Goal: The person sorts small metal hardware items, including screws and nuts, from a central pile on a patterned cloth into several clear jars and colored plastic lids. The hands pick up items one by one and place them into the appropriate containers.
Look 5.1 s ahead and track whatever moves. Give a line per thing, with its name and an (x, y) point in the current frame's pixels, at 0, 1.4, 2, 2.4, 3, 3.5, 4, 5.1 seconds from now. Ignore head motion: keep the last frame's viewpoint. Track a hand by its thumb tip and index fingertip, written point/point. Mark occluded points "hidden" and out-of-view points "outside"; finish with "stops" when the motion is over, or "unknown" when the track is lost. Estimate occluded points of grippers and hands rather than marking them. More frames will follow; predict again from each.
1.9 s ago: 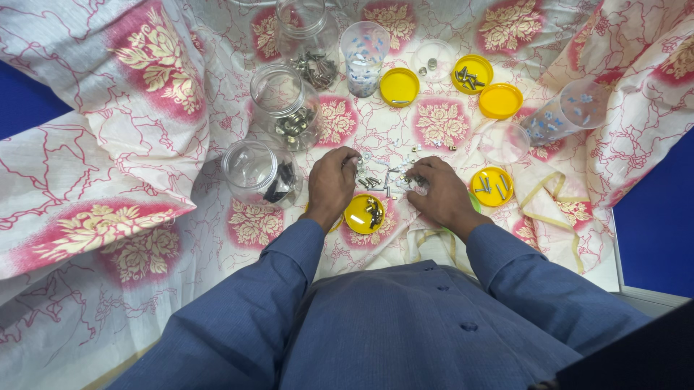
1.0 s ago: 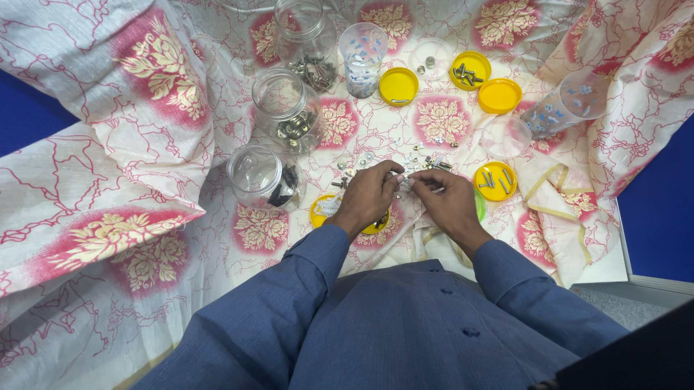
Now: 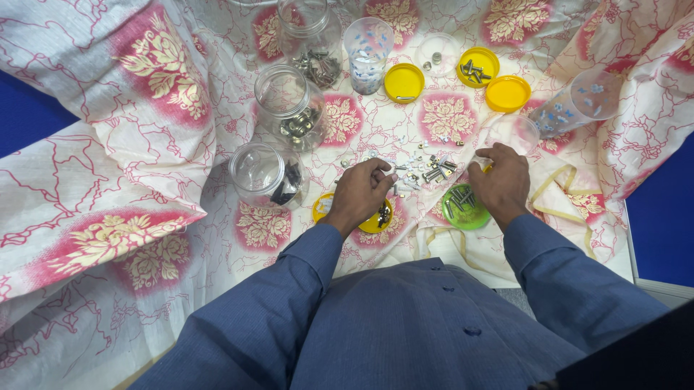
short metal screw: hidden hidden hidden (407, 166) (451, 137) (451, 113) (441, 115) (441, 115)
left hand: (395, 178)/(387, 171) (384, 185)/(381, 181) (377, 186)/(376, 182) (376, 186)/(375, 182) (399, 192)/(391, 189) (394, 185)/(389, 188) (405, 170)/(397, 168) (418, 130)/(411, 124)
right hand: (474, 167)/(480, 153) (425, 180)/(424, 168) (406, 173)/(404, 169) (410, 169)/(411, 166) (458, 138)/(456, 131) (461, 111)/(459, 106) (453, 108)/(451, 105) (445, 105)/(446, 96)

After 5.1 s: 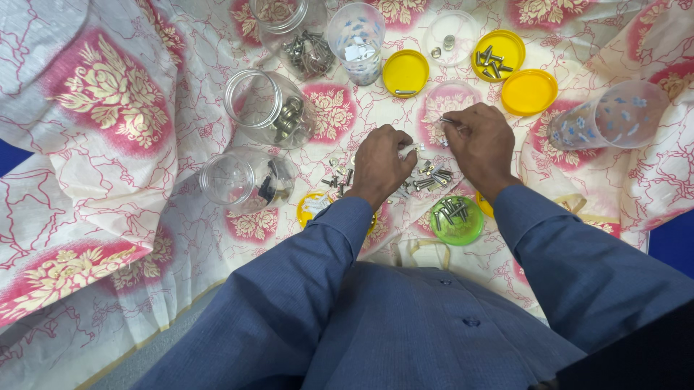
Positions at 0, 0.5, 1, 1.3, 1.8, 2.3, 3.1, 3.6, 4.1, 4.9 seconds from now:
empty orange-yellow lid: (529, 92) (529, 92) (523, 96) (517, 103) (509, 120) stops
long silver screw: (409, 149) (415, 147) (404, 169) (401, 176) (416, 197) (410, 208) (444, 202) (477, 196) (490, 210) hidden
left hand: (413, 154)/(407, 145) (416, 151)/(411, 146) (411, 170)/(404, 165) (408, 180)/(405, 171) (421, 201)/(413, 198) (405, 204)/(408, 205) (340, 213)/(334, 202) (333, 209)/(331, 203) (331, 202)/(332, 198) (342, 199)/(340, 198)
right hand: (445, 129)/(447, 119) (460, 116)/(462, 101) (484, 130)/(492, 117) (485, 145)/(489, 131) (420, 214)/(420, 196) (413, 221)/(415, 207) (445, 205)/(450, 198) (481, 192)/(482, 186) (495, 194)/(496, 193) (369, 260)/(372, 242)

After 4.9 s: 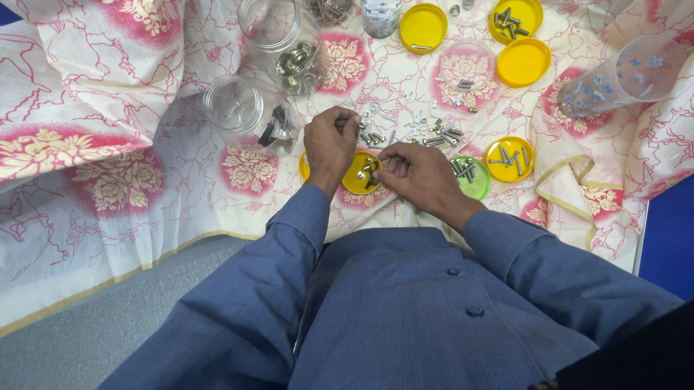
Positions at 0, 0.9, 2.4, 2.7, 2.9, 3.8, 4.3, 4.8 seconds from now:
small metal fastener: (378, 161) (407, 132) hidden hidden hidden hidden hidden hidden
left hand: (357, 117)/(354, 117) (406, 131)/(399, 128) outside outside outside (375, 140)/(379, 126) (356, 131)/(357, 121) (355, 130)/(354, 122)
right hand: (380, 176)/(384, 161) (412, 146)/(415, 142) (432, 135)/(431, 120) (428, 145)/(429, 119) (431, 143)/(434, 119) (435, 162)/(435, 136) (469, 144)/(473, 127) (456, 153)/(464, 151)

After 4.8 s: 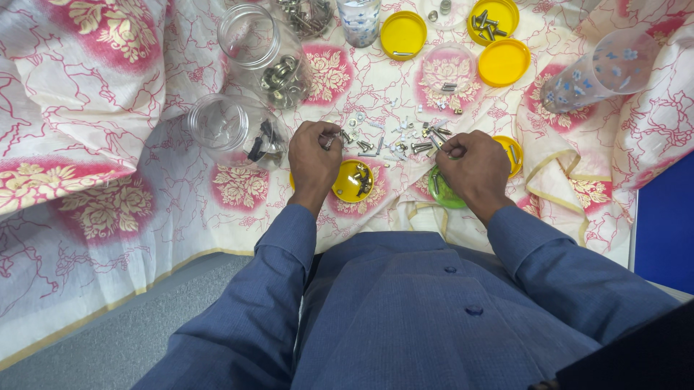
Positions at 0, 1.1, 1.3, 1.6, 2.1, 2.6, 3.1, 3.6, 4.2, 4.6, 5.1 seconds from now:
long silver screw: (436, 142) (486, 155) (490, 150) hidden hidden hidden hidden hidden hidden hidden hidden
steel bolt: hidden hidden hidden hidden (430, 145) (433, 148) (443, 158) (442, 163) (443, 177) (459, 170) (467, 183)
left hand: (338, 139)/(336, 131) (361, 145)/(359, 136) (374, 152)/(373, 143) (404, 154)/(405, 145) (426, 155)/(425, 144) (429, 155)/(426, 150) (435, 161)/(436, 153) (441, 169)/(436, 162) (438, 180)/(440, 173) (409, 169)/(413, 161) (396, 165)/(399, 159)
right hand: (439, 154)/(447, 151) (486, 163)/(496, 165) (486, 162)/(496, 157) (478, 161)/(487, 157) (481, 163)/(488, 157) (480, 164)/(484, 153) (450, 170)/(450, 155) (449, 174)/(449, 160) (445, 189)/(444, 174) (461, 179)/(466, 170) (470, 189)/(475, 181)

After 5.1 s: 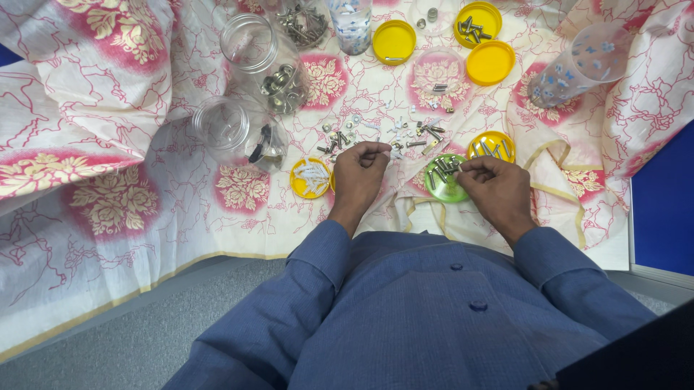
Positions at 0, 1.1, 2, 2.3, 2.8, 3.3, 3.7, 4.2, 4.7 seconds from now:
steel bolt: hidden (422, 147) (452, 161) (465, 164) (461, 172) hidden hidden hidden hidden
dark threaded stud: hidden hidden hidden hidden hidden hidden hidden (432, 153) (447, 169)
left hand: (385, 155)/(388, 149) (417, 151)/(413, 148) (444, 161)/(444, 150) (422, 154)/(419, 145) (393, 146)/(392, 140) (432, 150)/(429, 142) (432, 154)/(427, 148) (431, 158)/(428, 153) (439, 173)/(439, 166)

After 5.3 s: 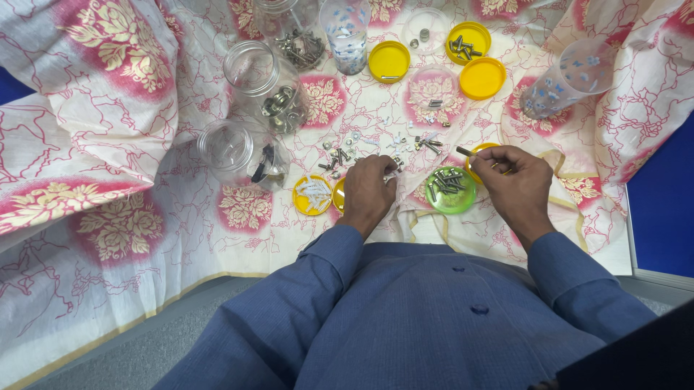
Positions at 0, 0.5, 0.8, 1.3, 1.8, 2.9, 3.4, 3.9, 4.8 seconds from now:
dark threaded stud: (464, 152) (414, 176) (393, 181) (353, 187) (343, 187) hidden (341, 185) (341, 185) hidden
white plastic wall plug: hidden hidden hidden (381, 171) (381, 171) (366, 184) (311, 186) (315, 189) hidden
left hand: (394, 180)/(393, 168) (405, 183)/(401, 171) (384, 187)/(380, 183) (354, 190)/(350, 187) (349, 191)/(341, 185) (362, 189)/(359, 183) (313, 188)/(306, 179) (309, 192)/(305, 187) (338, 168)/(329, 157)
right hand: (475, 161)/(478, 157) (431, 182)/(431, 175) (412, 184)/(415, 177) (397, 175)/(401, 170) (397, 177)/(403, 173) (379, 189)/(378, 180) (383, 188)/(382, 178) (385, 187)/(384, 178) (436, 159)/(442, 152)

